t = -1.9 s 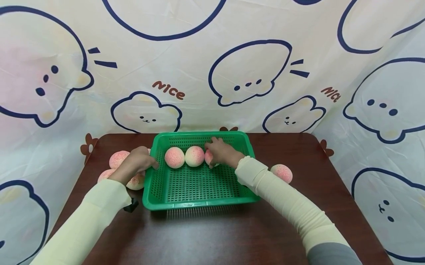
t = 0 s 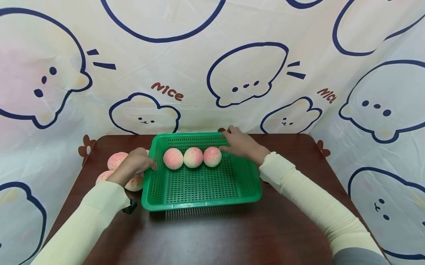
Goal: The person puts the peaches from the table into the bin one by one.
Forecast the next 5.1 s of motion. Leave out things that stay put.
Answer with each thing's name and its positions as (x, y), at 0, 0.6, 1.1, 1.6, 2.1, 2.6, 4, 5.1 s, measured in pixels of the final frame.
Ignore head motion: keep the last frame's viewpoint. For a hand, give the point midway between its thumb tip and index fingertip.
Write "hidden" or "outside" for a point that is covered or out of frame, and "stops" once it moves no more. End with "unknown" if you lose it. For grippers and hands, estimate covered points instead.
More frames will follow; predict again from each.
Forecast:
pink and cream peach: (279, 175) (279, 175) (279, 175) (278, 175) (278, 172) (277, 162) (257, 141) (232, 143)
right hand: (217, 144) (254, 150) (261, 168) (267, 173) (267, 171) (268, 160) (249, 141) (223, 144)

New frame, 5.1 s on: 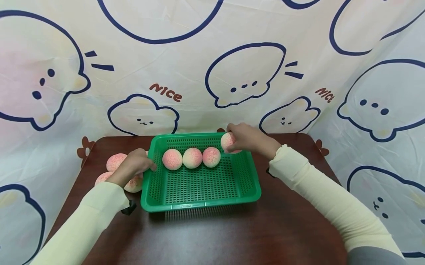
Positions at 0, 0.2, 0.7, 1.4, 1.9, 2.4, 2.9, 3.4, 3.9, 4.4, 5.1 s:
pink and cream peach: (230, 143) (226, 143) (215, 146) (202, 152) (193, 158) (185, 164) (181, 168) (179, 172) (178, 175) stops
right hand: (222, 144) (217, 144) (206, 147) (194, 153) (183, 160) (177, 166) (174, 171) (172, 174) stops

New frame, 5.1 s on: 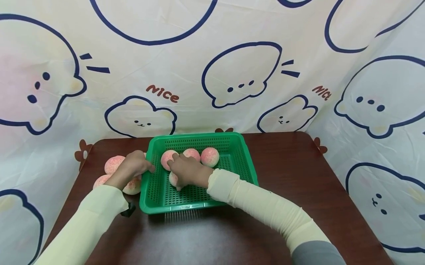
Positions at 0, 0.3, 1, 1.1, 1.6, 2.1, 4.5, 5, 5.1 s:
right hand: (170, 177) (176, 167) (241, 144) (243, 147) (240, 150) (238, 153) (236, 156) stops

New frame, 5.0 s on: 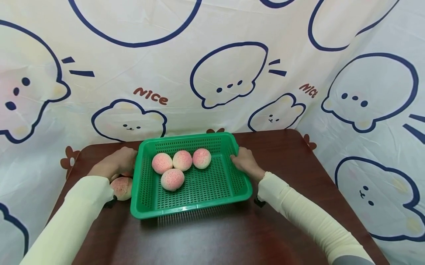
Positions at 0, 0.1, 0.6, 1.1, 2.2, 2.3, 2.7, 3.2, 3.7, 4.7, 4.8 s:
pink and cream peach: hidden (131, 161) (127, 152) (135, 143) (164, 144) (165, 144) (174, 148) (182, 152) (188, 158) (195, 166) (195, 166)

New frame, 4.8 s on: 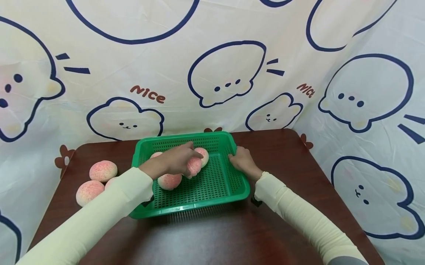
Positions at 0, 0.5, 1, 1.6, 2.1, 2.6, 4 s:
pink and cream peach: (193, 166) (193, 171) (195, 174) stops
left hand: (193, 167) (193, 172) (195, 177) (195, 178) (195, 179) (196, 179) (123, 167)

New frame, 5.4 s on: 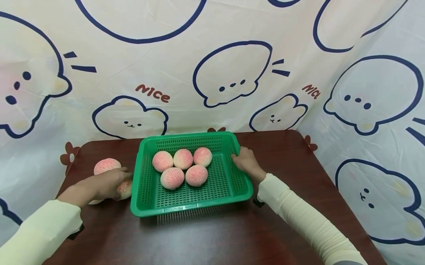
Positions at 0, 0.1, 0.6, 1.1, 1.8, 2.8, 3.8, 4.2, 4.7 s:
pink and cream peach: (123, 189) (123, 189) (123, 178) (123, 164) (143, 169) (158, 184) (164, 194) stops
left hand: (126, 190) (126, 189) (125, 178) (123, 163) (143, 168) (159, 186) (160, 199) stops

